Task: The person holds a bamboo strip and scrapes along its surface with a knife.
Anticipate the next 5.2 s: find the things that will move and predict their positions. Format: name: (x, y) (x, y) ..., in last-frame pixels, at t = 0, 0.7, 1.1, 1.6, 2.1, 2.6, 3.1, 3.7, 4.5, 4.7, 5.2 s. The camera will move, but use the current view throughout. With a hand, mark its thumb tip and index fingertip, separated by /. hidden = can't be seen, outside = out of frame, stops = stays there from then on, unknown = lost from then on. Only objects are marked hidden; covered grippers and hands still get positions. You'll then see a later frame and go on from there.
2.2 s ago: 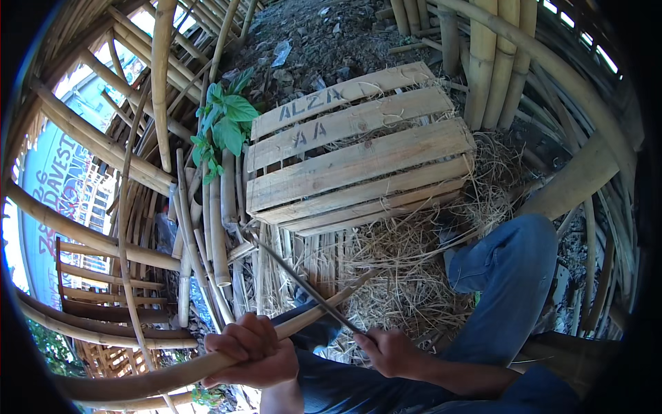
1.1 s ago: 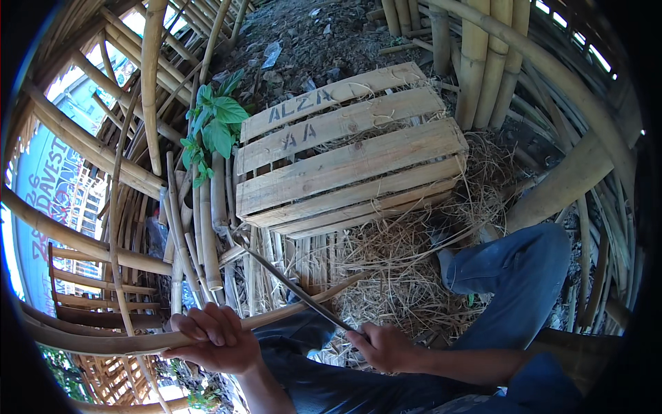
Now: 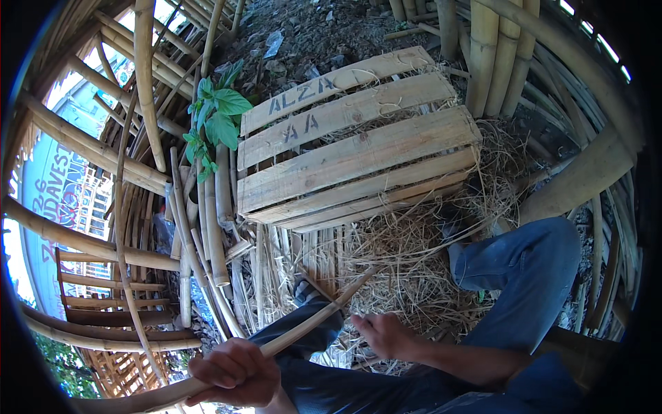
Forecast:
long knife with dark handle: (327, 296) (326, 295) (308, 302) (329, 291) (311, 293) (310, 295) (314, 292) (325, 293) stops
left hand: (182, 399)/(225, 383) (184, 395)/(226, 374) (182, 397)/(227, 378) (190, 406)/(234, 380) (185, 399)/(233, 377) (188, 405)/(236, 383) (191, 407)/(239, 384) (189, 406)/(240, 383) (192, 406)/(243, 384) (192, 411)/(249, 389) (184, 408)/(243, 388)

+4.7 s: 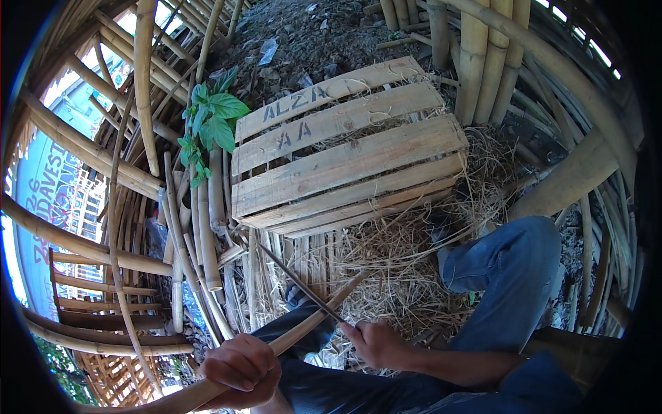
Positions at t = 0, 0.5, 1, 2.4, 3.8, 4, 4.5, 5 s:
long bamboo strip: (278, 347) (274, 345) (275, 344) (268, 343) (244, 332) (243, 331) (249, 329) (236, 322)
long knife with dark handle: (312, 296) (312, 295) (306, 296) (316, 294) (340, 295) (342, 292) (329, 294) (359, 291)
left hand: (190, 406)/(245, 385) (182, 404)/(240, 384) (182, 401)/(237, 380) (178, 392)/(226, 375) (151, 366)/(194, 354) (151, 364)/(194, 353) (153, 364)/(196, 351) (143, 346)/(186, 340)
right hand: (344, 319)/(362, 339) (344, 322)/(361, 341) (344, 324)/(360, 341) (350, 323)/(363, 335) (359, 319)/(375, 335) (361, 318)/(376, 333) (360, 317)/(374, 333) (370, 311)/(383, 331)

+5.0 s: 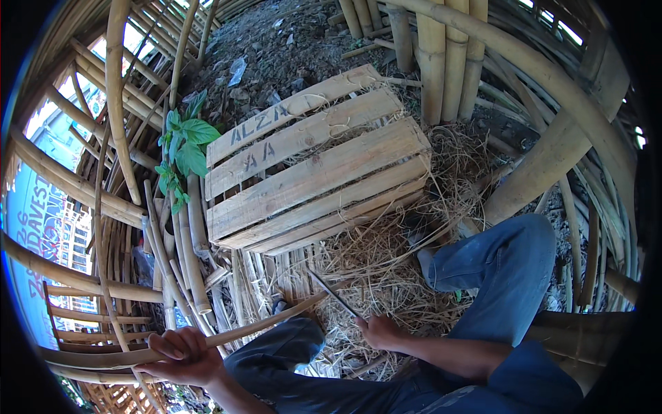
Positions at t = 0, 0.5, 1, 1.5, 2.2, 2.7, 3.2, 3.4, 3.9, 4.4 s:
long bamboo strip: (217, 339) (216, 339) (213, 337) (212, 337) (204, 333) (202, 334) (228, 353) (239, 362) (245, 372) (246, 366)
long knife with dark handle: (340, 301) (310, 308) (333, 299) (341, 298) (361, 298) (367, 312) (268, 318) (277, 312) (272, 327) (290, 313)
left hand: (135, 365)/(173, 358) (134, 365)/(172, 358) (132, 360)/(170, 354) (130, 358)/(168, 354) (126, 351)/(162, 346) (127, 350)/(168, 351) (150, 387)/(196, 379) (167, 409)/(210, 396) outside/(214, 405) outside/(213, 403)
right hand: (354, 320)/(370, 337) (345, 326)/(361, 341) (350, 318)/(367, 337) (354, 315)/(371, 335) (369, 310)/(382, 323) (358, 326)/(367, 335) (311, 356)/(326, 352) (311, 342)/(340, 360) (319, 346)/(348, 357) (322, 336)/(349, 352)

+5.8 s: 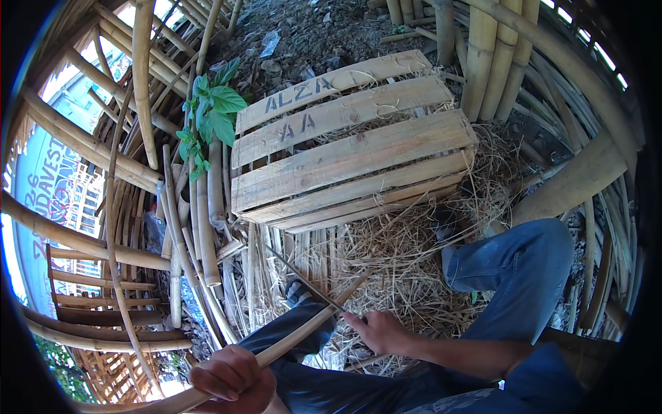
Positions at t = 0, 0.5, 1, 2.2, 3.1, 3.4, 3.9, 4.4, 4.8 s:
long bamboo strip: (267, 356) (268, 357) (257, 353) (263, 351) (267, 351) (272, 354) (280, 360) (283, 362) (292, 360)
left hand: (183, 408)/(225, 395) (183, 400)/(222, 385) (170, 394)/(214, 384) (171, 395)/(221, 386) (174, 395)/(220, 386) (186, 406)/(232, 394) outside/(253, 409) outside/(260, 413) outside

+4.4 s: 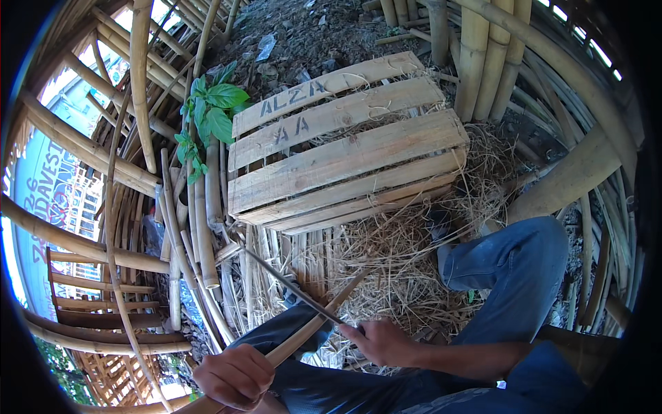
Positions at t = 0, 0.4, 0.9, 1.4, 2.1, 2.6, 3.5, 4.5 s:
long bamboo strip: (276, 357) (284, 355) (272, 355) (273, 354) (268, 353) (263, 349) (263, 348) (254, 346)
long knife with dark handle: (305, 297) (313, 294) (296, 309) (315, 300) (310, 299) (326, 296) (297, 303) (307, 299)
left hand: outside/(254, 408) outside/(244, 411) (195, 408)/(242, 401) (192, 408)/(240, 399) (184, 403)/(238, 394) (174, 394)/(226, 384) (177, 396)/(228, 384) (168, 387)/(217, 378)
right hand: (344, 325)/(368, 344) (345, 326)/(368, 347) (339, 338)/(363, 354) (346, 325)/(367, 346) (344, 325)/(366, 345) (348, 324)/(368, 346) (339, 327)/(363, 346) (342, 328)/(362, 344)

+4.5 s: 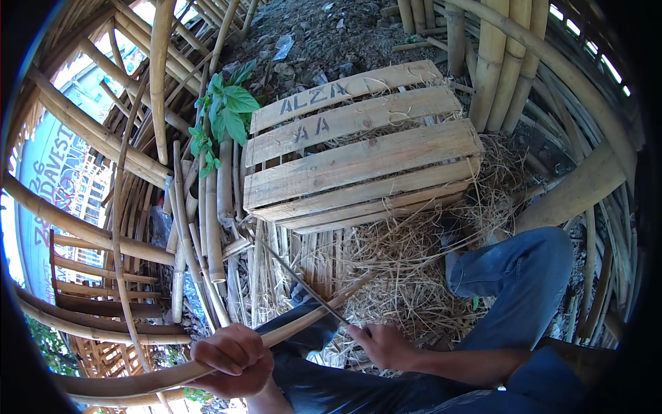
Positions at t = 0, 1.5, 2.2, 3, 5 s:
long bamboo strip: (270, 339) (264, 337) (278, 339) (277, 340) (245, 320)
long knife with dark handle: (318, 297) (324, 298) (324, 291) (316, 292) (361, 294)
left hand: (176, 380)/(228, 371) (169, 371)/(219, 364) (181, 384)/(236, 375) (180, 382)/(235, 374) (150, 338)/(194, 338)
right hand: (352, 328)/(369, 345) (360, 319)/(378, 339) (360, 317)/(377, 339) (354, 322)/(373, 340) (376, 322)/(394, 340)

